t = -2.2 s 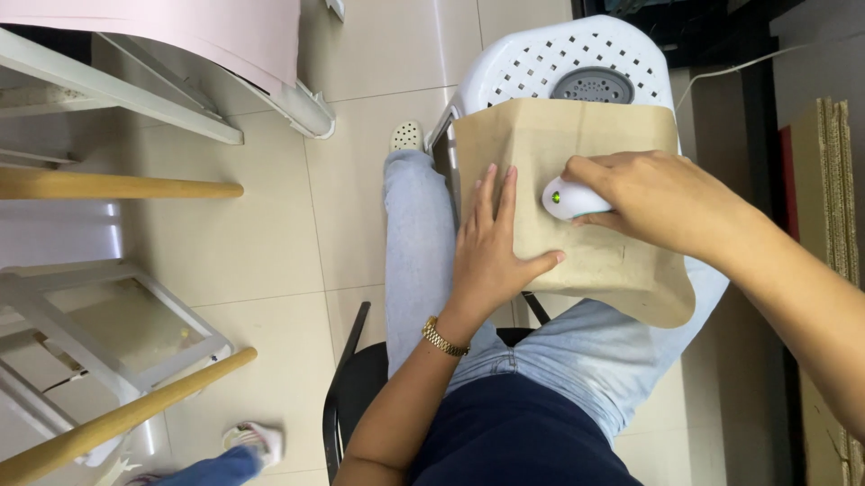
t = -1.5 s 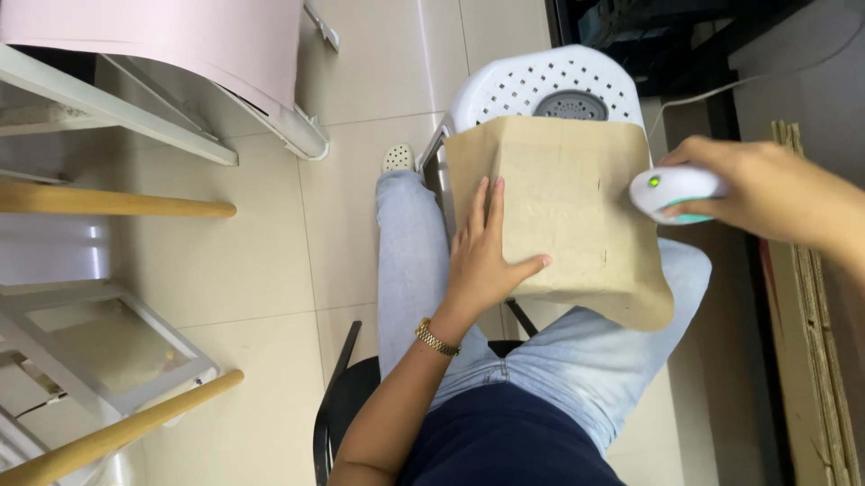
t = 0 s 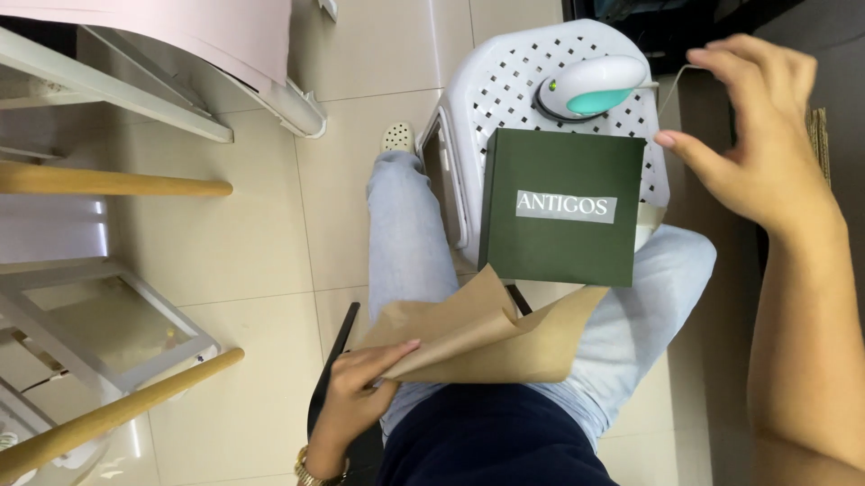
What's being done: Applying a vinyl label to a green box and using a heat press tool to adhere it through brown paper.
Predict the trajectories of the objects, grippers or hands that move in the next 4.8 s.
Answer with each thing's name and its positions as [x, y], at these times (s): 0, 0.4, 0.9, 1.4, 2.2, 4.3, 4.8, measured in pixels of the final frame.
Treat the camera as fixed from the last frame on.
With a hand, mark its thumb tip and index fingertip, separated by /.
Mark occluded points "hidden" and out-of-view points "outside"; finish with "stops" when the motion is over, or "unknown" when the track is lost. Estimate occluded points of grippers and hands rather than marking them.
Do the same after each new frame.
brown paper sheet: [480, 335] [425, 317] [326, 246] [345, 241] [345, 237] outside [221, 441]
left hand: [391, 368]/[416, 343] [314, 352]/[303, 328] [255, 322]/[225, 303] [270, 310]/[240, 288] [273, 310]/[244, 288] outside [224, 482]/outside
right hand: [657, 138]/[693, 58] [687, 242]/[668, 269] [610, 271]/[618, 267] [612, 273]/[611, 260] [616, 276]/[627, 292] unknown

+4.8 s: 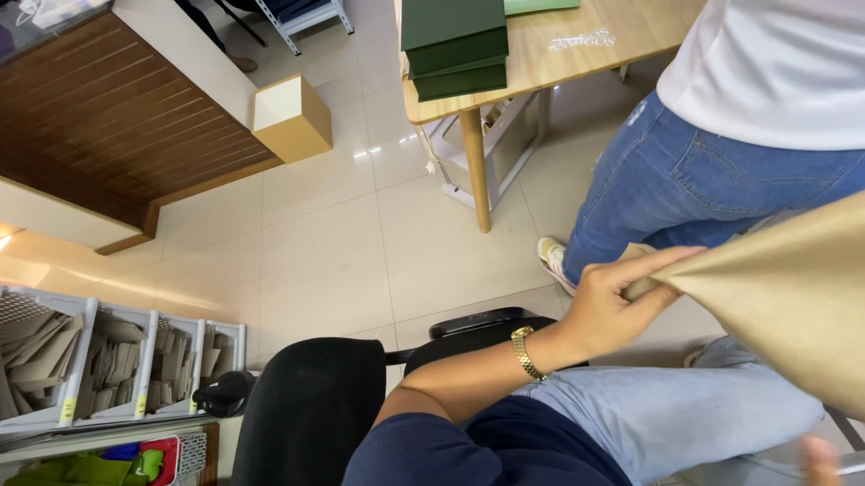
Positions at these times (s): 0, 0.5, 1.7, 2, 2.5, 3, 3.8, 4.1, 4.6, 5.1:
brown paper sheet: [784, 297] [764, 349] [769, 369] [760, 384] [762, 386] [798, 443] outside outside outside outside
left hand: [686, 292]/[697, 255] [732, 358]/[756, 328] [731, 353]/[731, 384] [721, 361]/[734, 353] [742, 333]/[753, 329] [803, 443]/[806, 433] outside outside [802, 418]/[824, 396] [853, 382]/outside

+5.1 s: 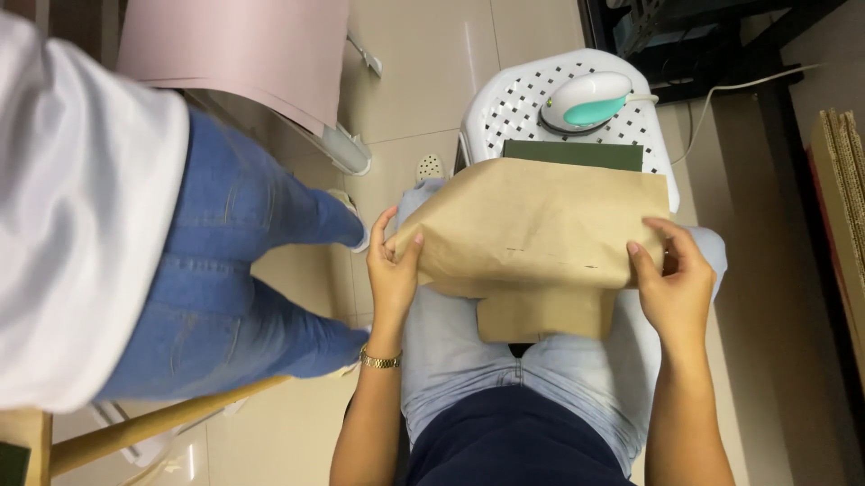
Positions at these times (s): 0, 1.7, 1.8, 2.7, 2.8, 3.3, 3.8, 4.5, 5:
white and teal mini heat press: [587, 103] [587, 103] [587, 103] [587, 103] [587, 103] [587, 103] [587, 103] [616, 75] hidden
brown paper sheet: [541, 240] [718, 362] [670, 313] [589, 239] [590, 239] [606, 241] [575, 233] [569, 228] [561, 229]
left hand: [419, 235]/[396, 208] [627, 333]/[661, 316] [599, 297]/[623, 266] [528, 240]/[525, 181] [528, 239]/[525, 180] [534, 241]/[524, 177] [523, 220]/[519, 175] [525, 227]/[523, 173] [524, 224]/[521, 165]

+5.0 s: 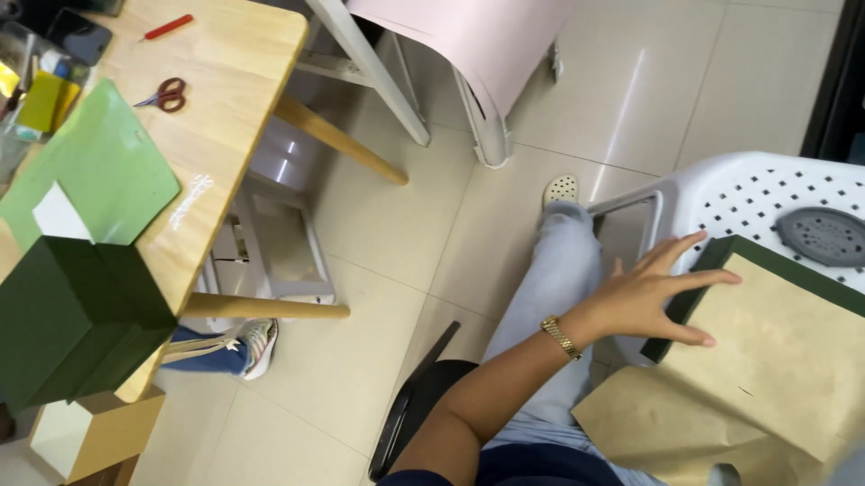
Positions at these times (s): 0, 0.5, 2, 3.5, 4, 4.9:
white and teal mini heat press: hidden hidden [785, 336] [790, 341] [807, 348] [856, 373]

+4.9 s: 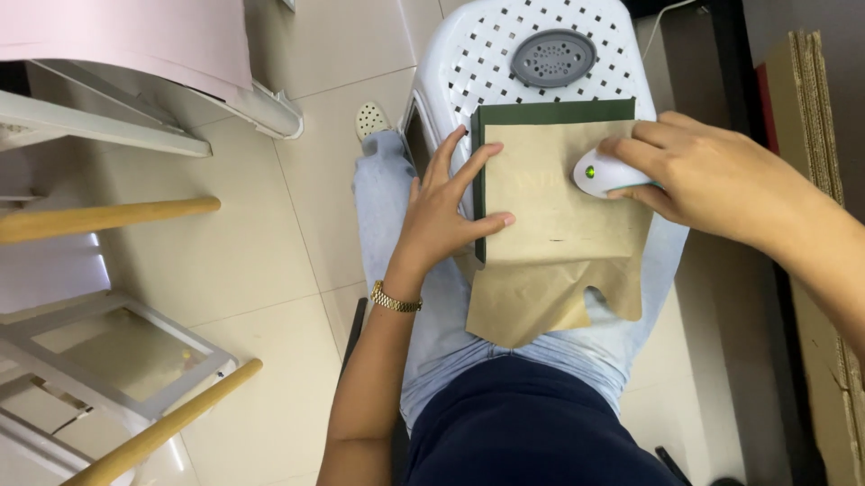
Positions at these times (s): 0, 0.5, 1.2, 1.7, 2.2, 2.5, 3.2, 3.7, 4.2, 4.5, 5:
white and teal mini heat press: [616, 171] [723, 167] [614, 171] [554, 179] [553, 184] [554, 186] [556, 174] [561, 186] [565, 175] [561, 175] [570, 180]
right hand: [623, 197]/[605, 151] [716, 189]/[710, 139] [603, 200]/[602, 141] [554, 195]/[539, 155] [559, 200]/[537, 162] [561, 202]/[536, 164] [565, 196]/[538, 155] [560, 209]/[543, 165] [573, 199]/[550, 154] [569, 201]/[546, 156] [575, 206]/[551, 163]

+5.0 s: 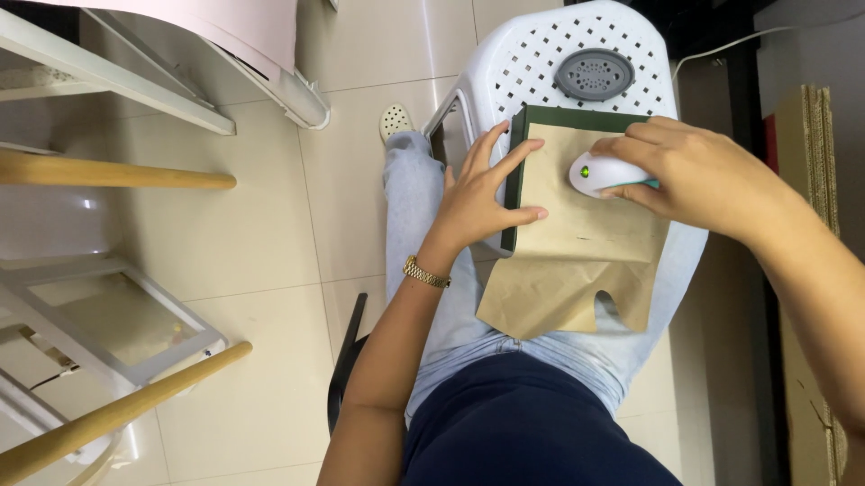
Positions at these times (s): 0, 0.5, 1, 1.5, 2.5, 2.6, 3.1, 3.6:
white and teal mini heat press: [610, 174] [583, 191] [596, 180] [606, 173] [705, 204] [734, 207] [820, 93] [655, 56]
brown paper sheet: [581, 229] [582, 237] [571, 229] [579, 228] [608, 227] [610, 226] [616, 221] [611, 216]
right hand: [611, 199]/[594, 157] [591, 193]/[578, 149] unknown

